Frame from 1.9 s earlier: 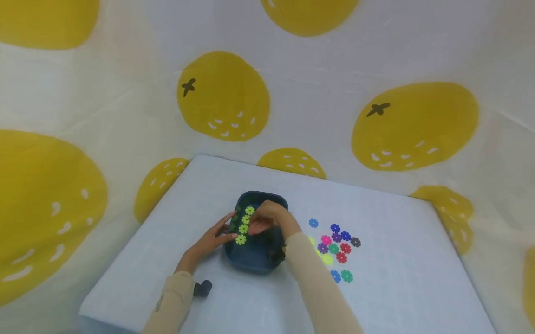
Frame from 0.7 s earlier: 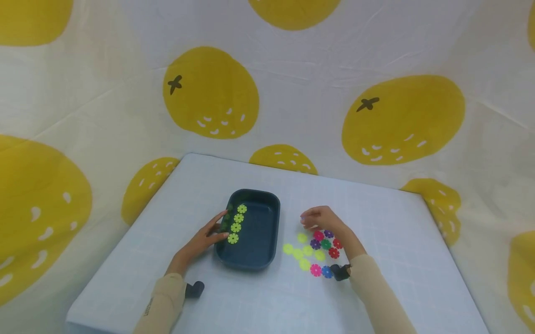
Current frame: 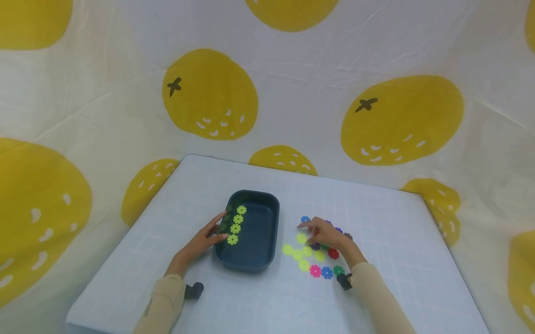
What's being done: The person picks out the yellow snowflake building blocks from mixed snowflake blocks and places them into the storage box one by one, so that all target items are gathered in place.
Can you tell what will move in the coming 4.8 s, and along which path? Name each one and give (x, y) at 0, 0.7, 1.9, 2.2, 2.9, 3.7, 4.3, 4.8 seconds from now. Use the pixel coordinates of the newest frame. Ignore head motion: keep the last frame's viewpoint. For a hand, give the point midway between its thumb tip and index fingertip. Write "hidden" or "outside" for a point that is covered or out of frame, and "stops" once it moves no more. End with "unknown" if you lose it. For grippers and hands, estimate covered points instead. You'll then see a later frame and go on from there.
yellow snowflake block: (302, 238) (302, 238) (305, 233) (305, 230) (303, 227) (287, 216) (271, 214) (255, 216)
right hand: (301, 237) (300, 239) (303, 237) (303, 234) (302, 228) (286, 215) (268, 215) (252, 214)

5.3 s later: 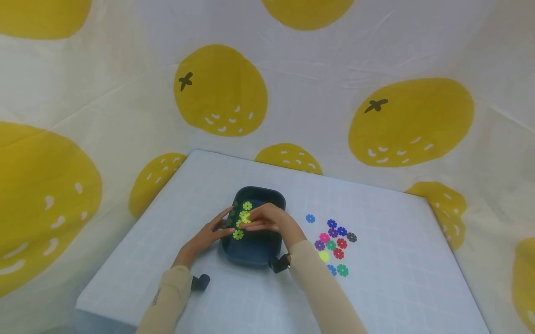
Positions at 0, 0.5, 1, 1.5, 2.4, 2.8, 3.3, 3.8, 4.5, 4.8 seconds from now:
yellow snowflake block: (245, 217) (239, 220) (238, 228) (238, 240) (235, 247) stops
right hand: (244, 218) (237, 221) (235, 230) (235, 240) (236, 243) (239, 234) (296, 221) (313, 236) (292, 248) (291, 249)

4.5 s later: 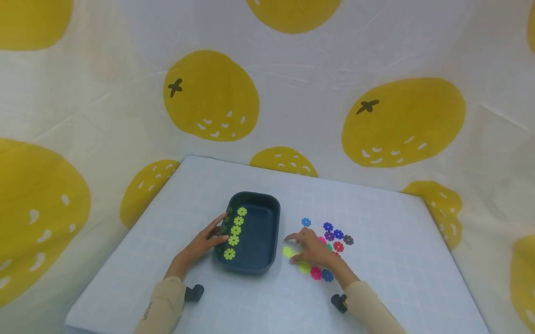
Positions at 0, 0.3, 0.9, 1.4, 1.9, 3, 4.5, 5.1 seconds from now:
yellow snowflake block: (288, 251) (288, 251) (288, 251) (285, 254) (284, 256) (293, 233) (253, 199) (251, 207)
right hand: (286, 253) (286, 254) (286, 255) (287, 258) (285, 257) (291, 234) (251, 198) (251, 207)

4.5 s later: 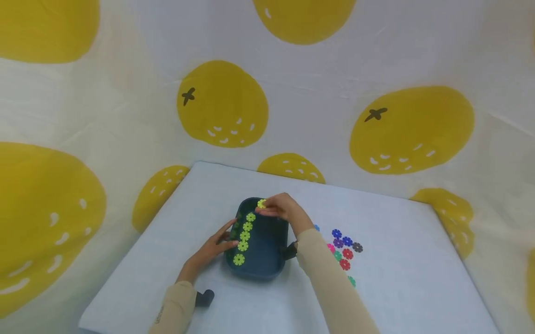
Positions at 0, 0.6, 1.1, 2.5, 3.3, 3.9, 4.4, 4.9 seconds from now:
yellow snowflake block: (262, 204) (260, 212) (262, 218) stops
right hand: (260, 203) (259, 212) (268, 216) (292, 206) (320, 261) (318, 262) stops

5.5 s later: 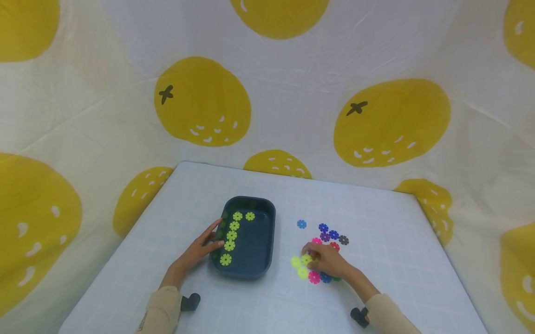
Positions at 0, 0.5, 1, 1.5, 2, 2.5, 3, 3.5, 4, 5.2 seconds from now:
yellow snowflake block: (307, 259) (308, 254) (308, 247) (306, 241) (297, 231) (282, 219) (266, 215) (249, 206) (246, 211) (246, 225)
right hand: (304, 263) (307, 257) (309, 247) (306, 239) (296, 229) (280, 219) (263, 214) (247, 206) (245, 210) (248, 225)

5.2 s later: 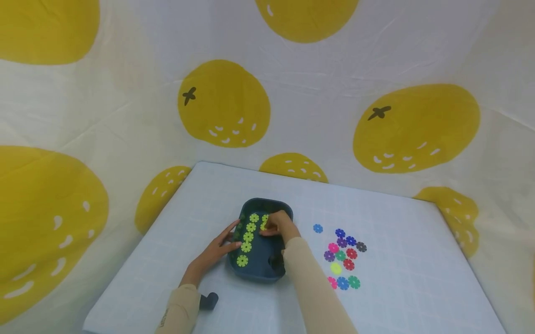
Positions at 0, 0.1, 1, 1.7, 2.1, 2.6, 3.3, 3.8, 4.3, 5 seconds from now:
right hand: (265, 226) (264, 227) (268, 228) (277, 205) (313, 225) (335, 261) (337, 268) stops

